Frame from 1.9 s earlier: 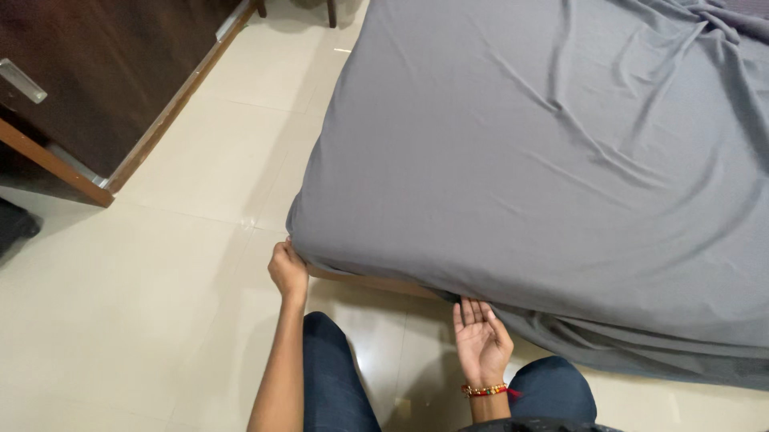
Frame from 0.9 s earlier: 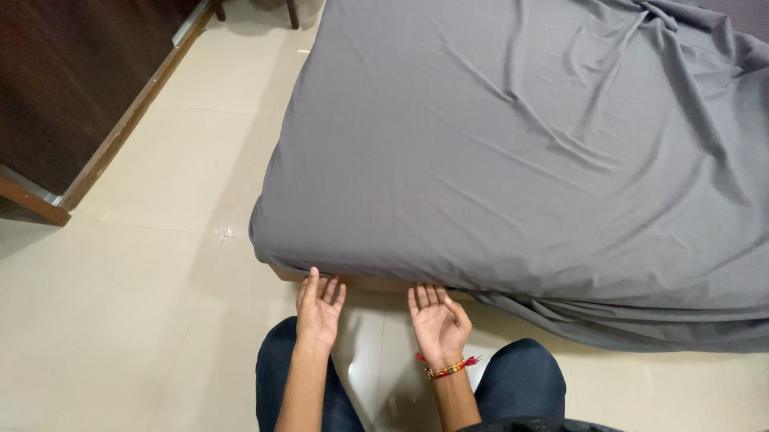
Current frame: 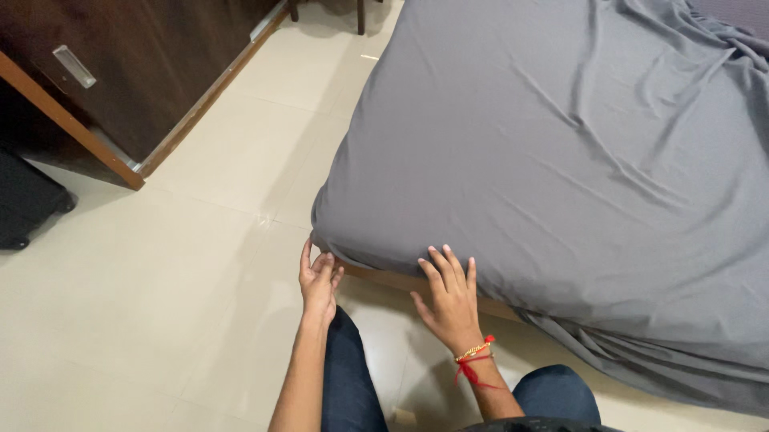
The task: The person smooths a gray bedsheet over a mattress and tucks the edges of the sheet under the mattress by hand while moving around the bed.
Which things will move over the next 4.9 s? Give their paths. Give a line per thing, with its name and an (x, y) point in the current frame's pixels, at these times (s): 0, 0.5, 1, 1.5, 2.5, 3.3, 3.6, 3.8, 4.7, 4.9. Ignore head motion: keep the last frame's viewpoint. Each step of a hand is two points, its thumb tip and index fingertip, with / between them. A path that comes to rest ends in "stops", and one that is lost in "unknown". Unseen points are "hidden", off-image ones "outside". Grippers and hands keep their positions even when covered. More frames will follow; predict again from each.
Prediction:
gray bedsheet: (554, 162) (542, 159) (547, 163) (545, 162) (589, 179) (603, 197) (600, 190) (600, 192) (595, 190) (591, 187)
left hand: (332, 258)/(315, 244) (309, 247)/(309, 240) (306, 240)/(297, 226) (323, 215)/(328, 229) (335, 254)/(308, 246) (503, 335)/(538, 301) stops
right hand: (417, 296)/(425, 261) (416, 281)/(411, 246) (417, 284)/(411, 249) (412, 288)/(410, 249) (442, 327)/(447, 309) (625, 352)/(594, 318) (595, 376)/(566, 353) (609, 375)/(570, 347) (683, 361)/(624, 318) (654, 360)/(615, 332)

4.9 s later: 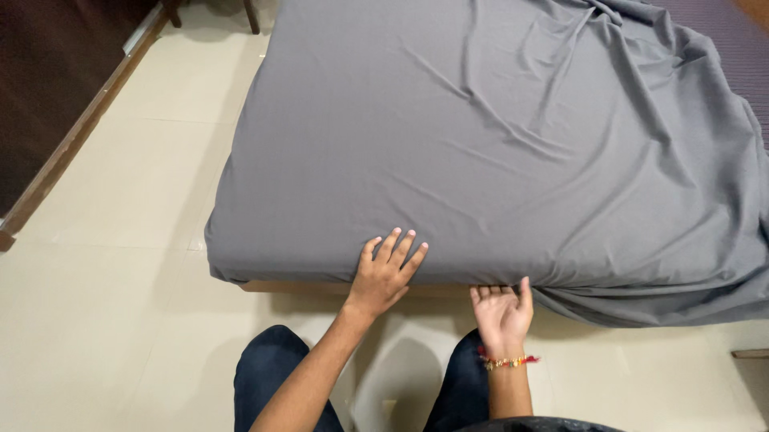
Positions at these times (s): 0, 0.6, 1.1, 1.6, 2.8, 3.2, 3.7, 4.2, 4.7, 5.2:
gray bedsheet: (459, 138) (430, 126) (429, 118) (436, 119) (432, 116) (431, 113) (463, 129) (494, 151) (507, 151) (513, 144)
left hand: (406, 282)/(425, 244) (266, 255)/(248, 229) (224, 226)/(236, 229) (205, 220)/(216, 237) (203, 248)/(206, 243) (223, 213)/(220, 217) (239, 265)/(206, 264) (481, 297)/(498, 270) (486, 297)/(510, 264) (488, 298)/(511, 265)
right hand: (526, 279)/(501, 264) (391, 287)/(390, 244) (379, 267)/(382, 218) (375, 258)/(383, 218) (375, 257)/(378, 217) (374, 257)/(378, 217) (394, 280)/(400, 244) (589, 323)/(552, 297) (635, 286)/(587, 261) (686, 322)/(619, 293)

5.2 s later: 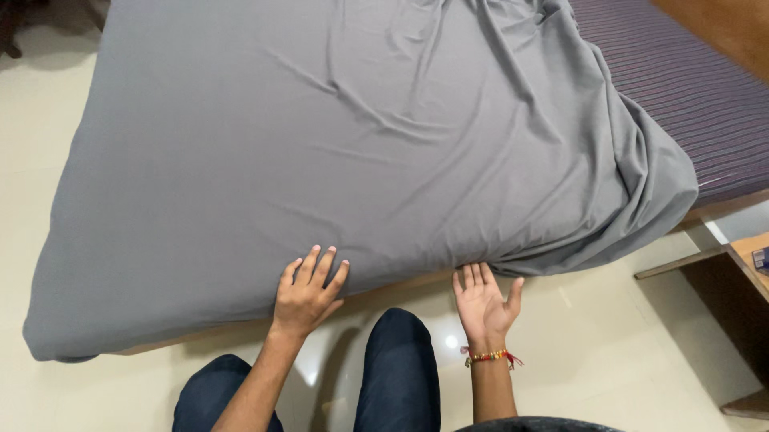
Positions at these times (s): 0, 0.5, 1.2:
gray bedsheet: (333, 132) (326, 139) (313, 135)
left hand: (340, 298)/(346, 261) (338, 305)/(340, 265) (329, 302)/(330, 263)
right hand: (522, 277)/(477, 257) (493, 253)/(476, 243) (490, 260)/(485, 257)

